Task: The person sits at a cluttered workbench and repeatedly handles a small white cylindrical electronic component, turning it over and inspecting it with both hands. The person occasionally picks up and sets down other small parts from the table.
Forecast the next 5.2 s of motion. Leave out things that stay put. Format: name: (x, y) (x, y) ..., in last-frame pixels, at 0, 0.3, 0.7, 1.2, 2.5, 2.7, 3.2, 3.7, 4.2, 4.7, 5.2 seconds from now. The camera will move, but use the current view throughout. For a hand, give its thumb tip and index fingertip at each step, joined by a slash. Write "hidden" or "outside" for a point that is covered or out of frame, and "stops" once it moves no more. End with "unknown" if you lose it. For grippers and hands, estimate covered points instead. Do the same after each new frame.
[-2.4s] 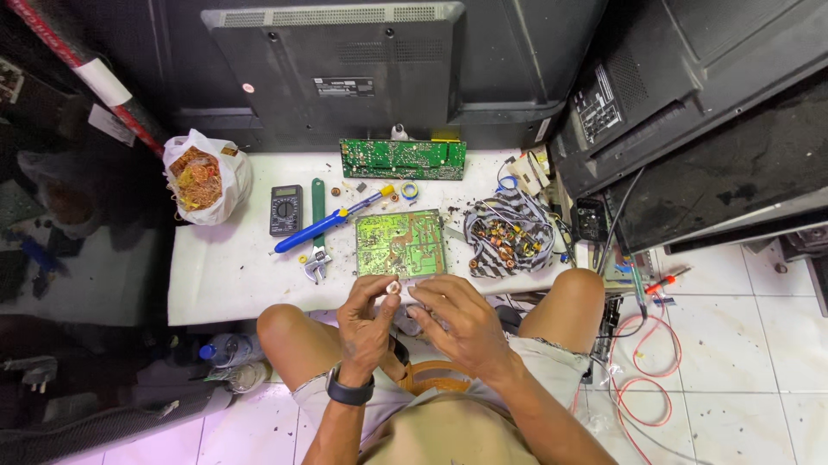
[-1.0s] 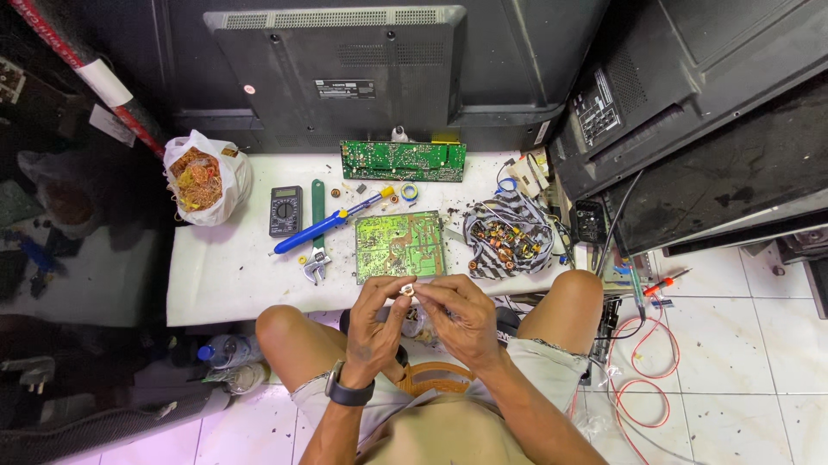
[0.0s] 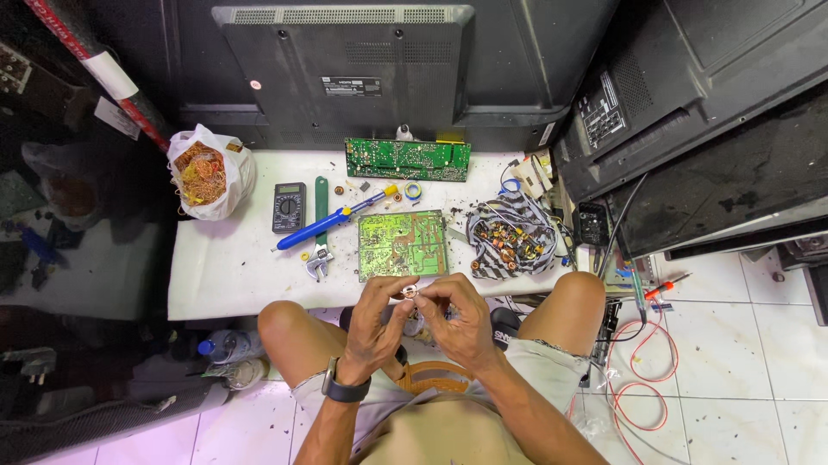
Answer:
small white ring core with copper winding: (410, 291) (413, 292) (353, 266) (391, 281) (409, 300) (414, 294) (410, 293) (417, 293) (402, 286) (406, 295) (407, 298)
left hand: (408, 301)/(415, 275) (410, 297)/(421, 278) (351, 273)/(356, 256) (392, 288)/(396, 269) (410, 302)/(413, 294) (416, 309)/(412, 281) (410, 300)/(405, 281) (418, 302)/(413, 286) (405, 294)/(398, 279) (409, 302)/(400, 287) (412, 306)/(403, 294)
right hand: (417, 296)/(422, 292) (418, 312)/(425, 314) (471, 298)/(473, 304) (415, 335)/(423, 302) (421, 298)/(417, 296) (425, 294)/(423, 293) (426, 294)/(424, 292) (428, 291)/(426, 292) (420, 304)/(408, 290) (420, 295)/(405, 281) (417, 296)/(415, 292)

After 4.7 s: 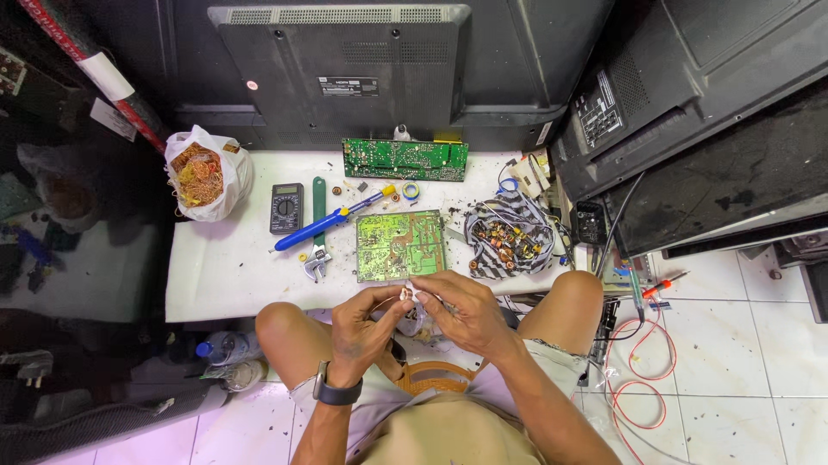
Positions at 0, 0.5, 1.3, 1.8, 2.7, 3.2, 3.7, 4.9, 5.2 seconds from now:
left hand: (410, 302)/(401, 286) (412, 305)/(403, 293) (413, 309)/(411, 295) (394, 294)/(394, 283) (410, 298)/(401, 284) (411, 300)/(403, 285) (412, 307)/(407, 292) (413, 310)/(408, 302) (409, 308)/(407, 294)
right hand: (420, 295)/(406, 281) (417, 295)/(415, 291) (413, 305)/(420, 298) (412, 306)/(429, 323) (419, 301)/(410, 300) (419, 301)/(414, 303) (414, 311)/(409, 285) (418, 297)/(423, 298) (422, 293)/(421, 297)

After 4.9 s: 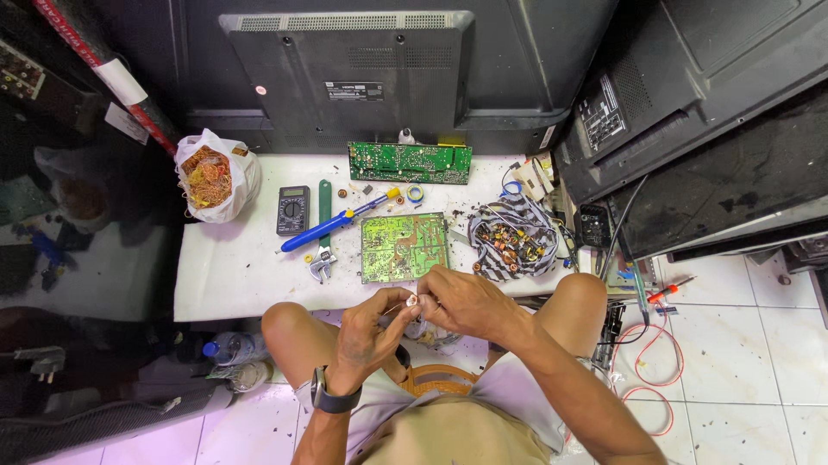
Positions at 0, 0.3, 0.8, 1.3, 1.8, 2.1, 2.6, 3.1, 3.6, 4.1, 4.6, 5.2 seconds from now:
small white ring core with copper winding: (411, 301) (409, 297) (412, 301) (402, 296) (359, 282) (382, 291) (394, 293) (393, 291) (397, 294) (397, 288) (367, 275) (385, 292)
left hand: (415, 309)/(410, 301) (411, 306)/(409, 293) (413, 309)/(417, 295) (404, 300)/(407, 284) (358, 290)/(357, 273) (385, 295)/(382, 276) (395, 298)/(389, 280) (394, 296)/(390, 279) (397, 300)/(395, 280) (396, 294)/(396, 275) (366, 282)/(366, 265) (385, 299)/(384, 281)
right hand: (420, 296)/(425, 297) (424, 292)/(423, 297) (423, 301)/(423, 301) (410, 292)/(407, 287) (457, 264)/(454, 260) (399, 317)/(387, 309) (408, 299)/(398, 297) (407, 297)/(405, 275) (413, 298)/(398, 283) (414, 297)/(411, 300) (450, 316)/(468, 327) (410, 302)/(403, 293)

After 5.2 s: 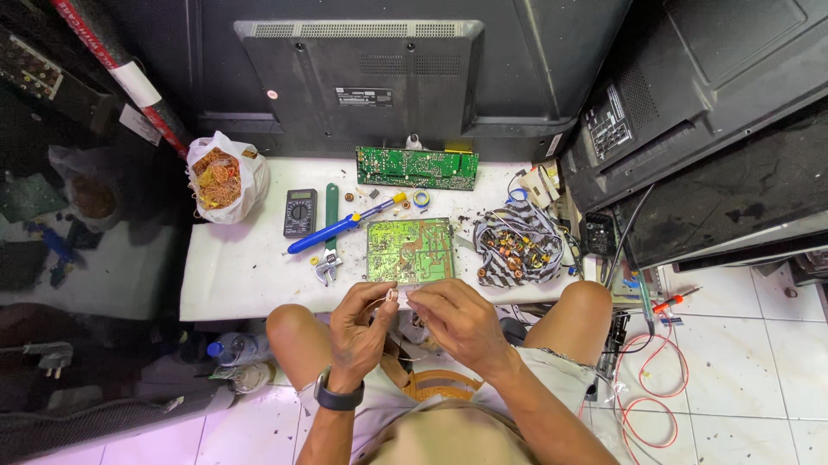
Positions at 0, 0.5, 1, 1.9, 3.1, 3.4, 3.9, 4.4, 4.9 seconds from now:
small white ring core with copper winding: (392, 296) (405, 296) (407, 298) (410, 297) (402, 294) (402, 293) (400, 291) (408, 293) (413, 294)
left hand: (392, 303)/(391, 285) (406, 305)/(407, 286) (406, 304)/(407, 282) (406, 302)/(411, 282) (402, 302)/(399, 284) (402, 302)/(402, 283) (400, 297)/(400, 280) (408, 300)/(410, 281) (412, 300)/(414, 285)
right hand: (417, 306)/(410, 297) (417, 304)/(415, 298) (421, 308)/(402, 283) (416, 305)/(422, 302) (416, 307)/(416, 293) (417, 304)/(414, 297) (418, 307)/(410, 293) (420, 299)/(410, 281) (444, 312)/(446, 317)

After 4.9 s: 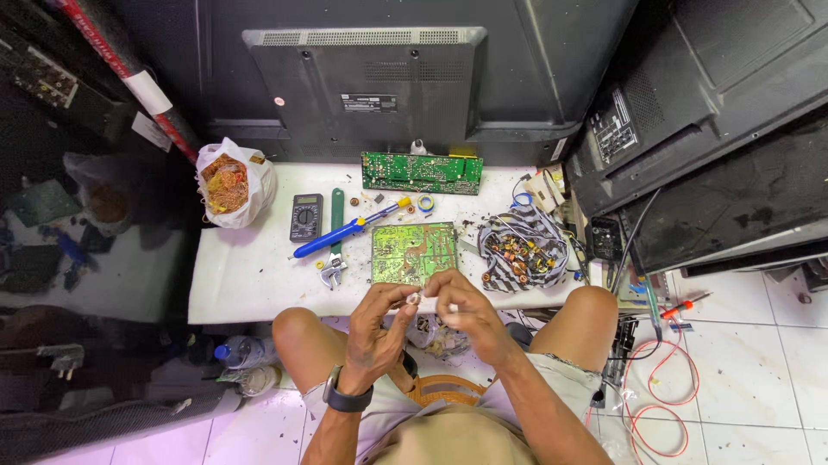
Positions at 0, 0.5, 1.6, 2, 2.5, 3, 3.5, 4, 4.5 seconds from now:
small white ring core with copper winding: (413, 298) (391, 292) (405, 297) (410, 297) (407, 294) (415, 303) (361, 284) (382, 288) (396, 296)
left hand: (412, 305)/(414, 289) (389, 296)/(391, 277) (405, 304)/(407, 285) (411, 304)/(409, 286) (404, 300)/(408, 282) (417, 310)/(418, 293) (359, 288)/(365, 271) (387, 293)/(381, 271) (398, 299)/(397, 280)
right hand: (444, 317)/(446, 321) (425, 305)/(415, 289) (416, 310)/(406, 284) (421, 296)/(421, 292) (420, 299)/(417, 294) (430, 311)/(430, 313) (462, 286)/(480, 307) (427, 358)/(427, 362) (411, 306)/(409, 303)

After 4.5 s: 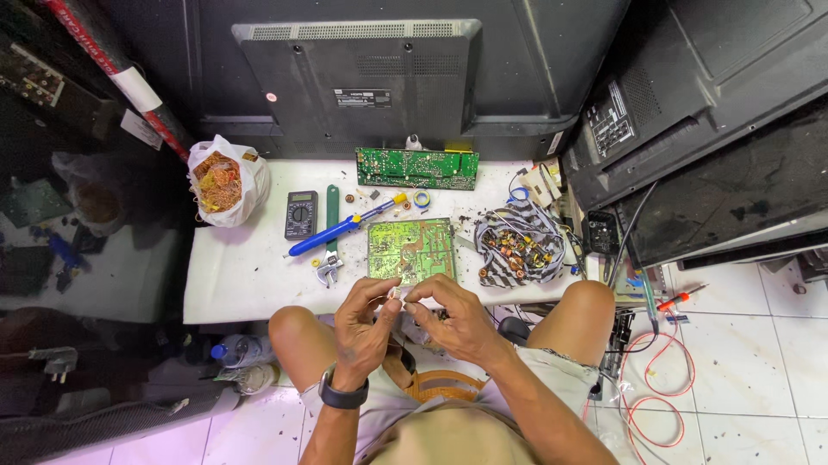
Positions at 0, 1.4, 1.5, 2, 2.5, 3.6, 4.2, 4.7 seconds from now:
small white ring core with copper winding: (395, 294) (409, 295) (408, 297) (411, 297) (360, 282) (398, 297) (407, 295) (412, 298)
left hand: (397, 297)/(396, 278) (410, 301)/(408, 277) (412, 302)/(409, 279) (412, 303)/(412, 285) (366, 290)/(361, 275) (400, 304)/(397, 284) (409, 303)/(406, 281) (414, 306)/(411, 288)
right hand: (410, 305)/(408, 301) (421, 297)/(411, 285) (418, 294)/(408, 287) (429, 299)/(424, 301) (537, 307)/(540, 318) (419, 310)/(413, 299) (419, 308)/(414, 288) (427, 305)/(413, 288)

